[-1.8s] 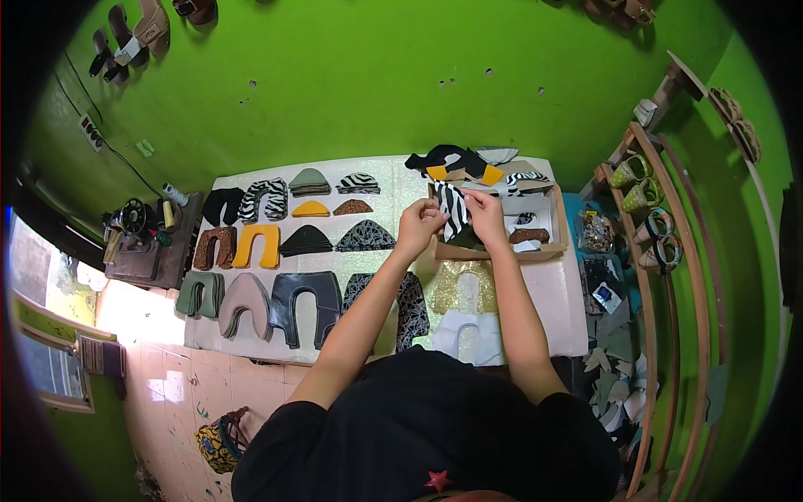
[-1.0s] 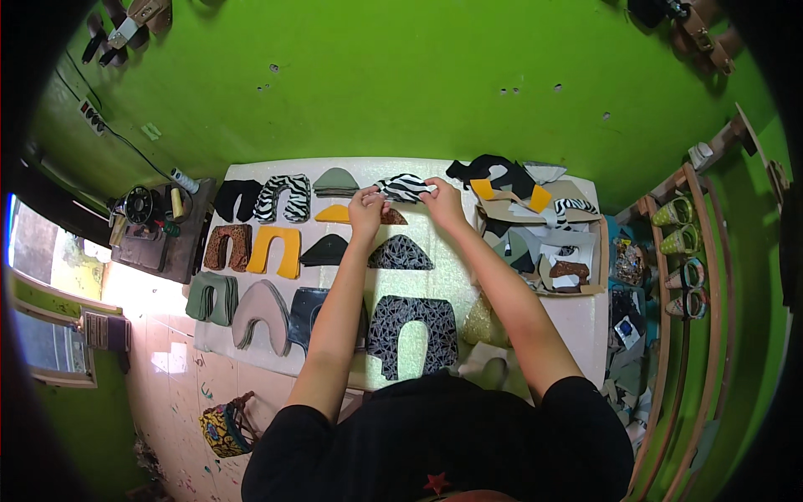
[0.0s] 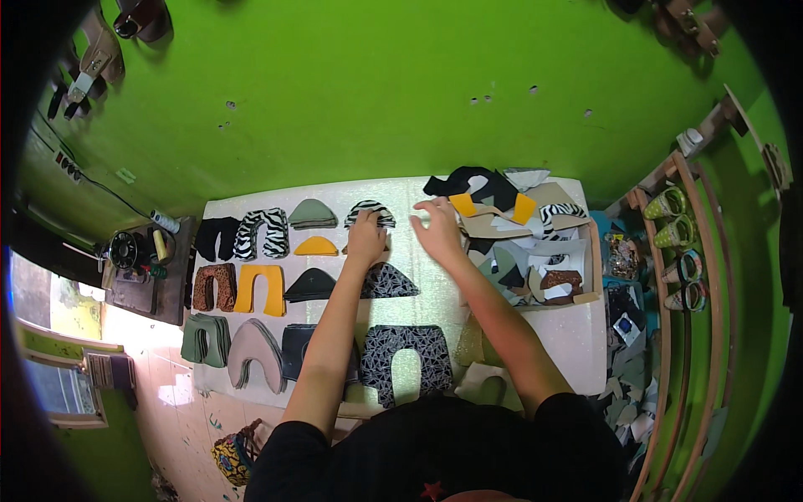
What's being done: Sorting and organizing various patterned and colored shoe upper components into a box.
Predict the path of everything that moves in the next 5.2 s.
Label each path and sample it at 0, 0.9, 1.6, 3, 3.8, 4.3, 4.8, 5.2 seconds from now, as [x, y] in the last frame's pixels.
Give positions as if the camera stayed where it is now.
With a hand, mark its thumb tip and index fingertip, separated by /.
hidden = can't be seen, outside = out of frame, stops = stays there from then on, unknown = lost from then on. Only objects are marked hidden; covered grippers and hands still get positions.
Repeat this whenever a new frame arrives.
zebra-print toe piece: [526, 178] [527, 183] [514, 225] [498, 260] [477, 280] [409, 277] [379, 259] [373, 249]
left hand: [384, 229]/[380, 214] [508, 249]/[502, 226] [487, 226]/[489, 217] [479, 263]/[480, 251] [446, 269]/[449, 257] [384, 280]/[382, 270] [356, 261]/[358, 250] [353, 255]/[353, 245]
right hand: [414, 219]/[418, 209] [535, 177]/[545, 174] [533, 238]/[537, 226] [500, 272]/[514, 250] [475, 292]/[484, 258] [437, 275]/[441, 270] [412, 259]/[415, 250] [404, 250]/[405, 241]

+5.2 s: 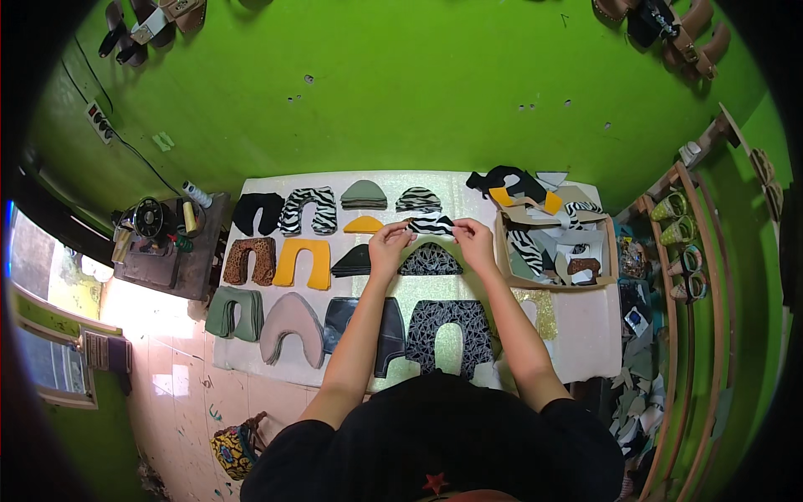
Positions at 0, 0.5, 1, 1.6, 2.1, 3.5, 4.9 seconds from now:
zebra-print toe piece: [430, 226] [421, 212] [419, 190] [423, 200] stops
zebra-print toe piece: [551, 179] [551, 179] [551, 179] [551, 179] [551, 179] [547, 180] [507, 218]
left hand: [408, 231]/[407, 224] [401, 218]/[401, 211] [396, 209]/[389, 198] [409, 214]/[418, 186] [413, 213]/[420, 197] [539, 238]/[532, 208] [505, 224]/[498, 214]
right hand: [453, 231]/[453, 224] [442, 221]/[446, 218] [440, 191]/[442, 190] [432, 199]/[433, 197] [428, 215]/[429, 198] [551, 185]/[561, 181] [523, 261]/[529, 240]

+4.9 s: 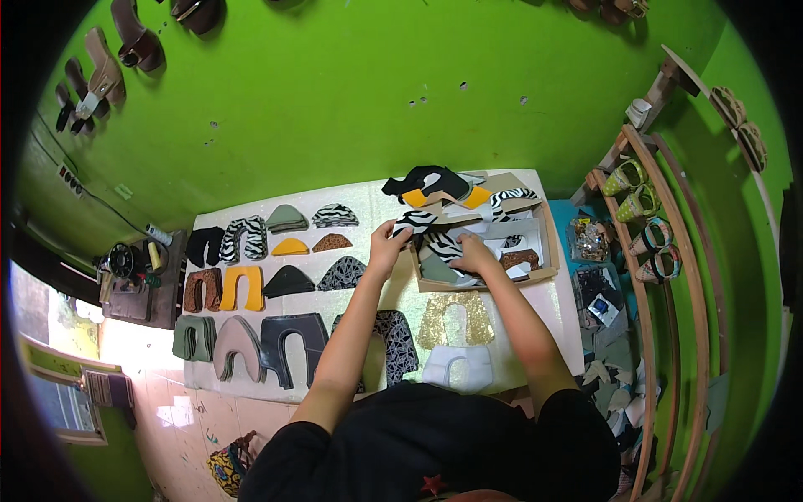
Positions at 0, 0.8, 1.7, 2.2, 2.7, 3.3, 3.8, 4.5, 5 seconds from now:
zebra-print toe piece: [414, 222] [385, 259] [337, 293] [341, 284] [343, 273] [336, 217] [338, 217] stops
zebra-print toe piece: [444, 245] [422, 246] [335, 292] [339, 282] [341, 270] [334, 215] [337, 214] [340, 218] [343, 214]
left hand: [412, 229]/[407, 219] [374, 267]/[387, 244] [337, 293]/[352, 265] [338, 294]/[352, 264] [339, 278]/[343, 256] [324, 236]/[320, 222] [329, 233]/[328, 201] [331, 221]/[335, 212] [333, 226]/[336, 203]
right hand: [451, 263]/[457, 240] [445, 238]/[431, 218] [357, 275]/[342, 267] [361, 271]/[368, 254] [359, 263]/[363, 259] [359, 219]/[363, 212] [353, 217]/[359, 212] [353, 232]/[350, 207] [354, 235]/[354, 205]

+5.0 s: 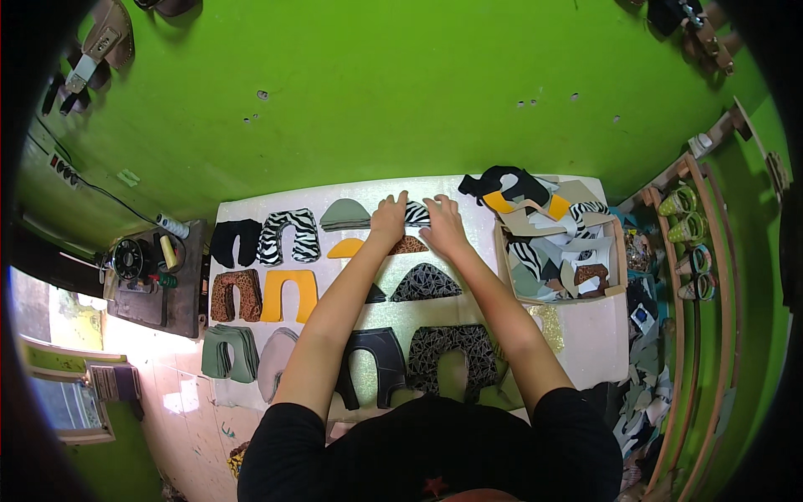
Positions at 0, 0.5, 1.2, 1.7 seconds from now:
zebra-print toe piece: [526, 257] [519, 249] [545, 249] [532, 266]
left hand: [397, 223]/[403, 197] [500, 255]/[503, 234] [518, 286]/[507, 249] [521, 261]/[517, 245]
right hand: [426, 236]/[428, 203] [523, 256]/[538, 240] [552, 258]/[558, 253] [542, 267]/[542, 258]

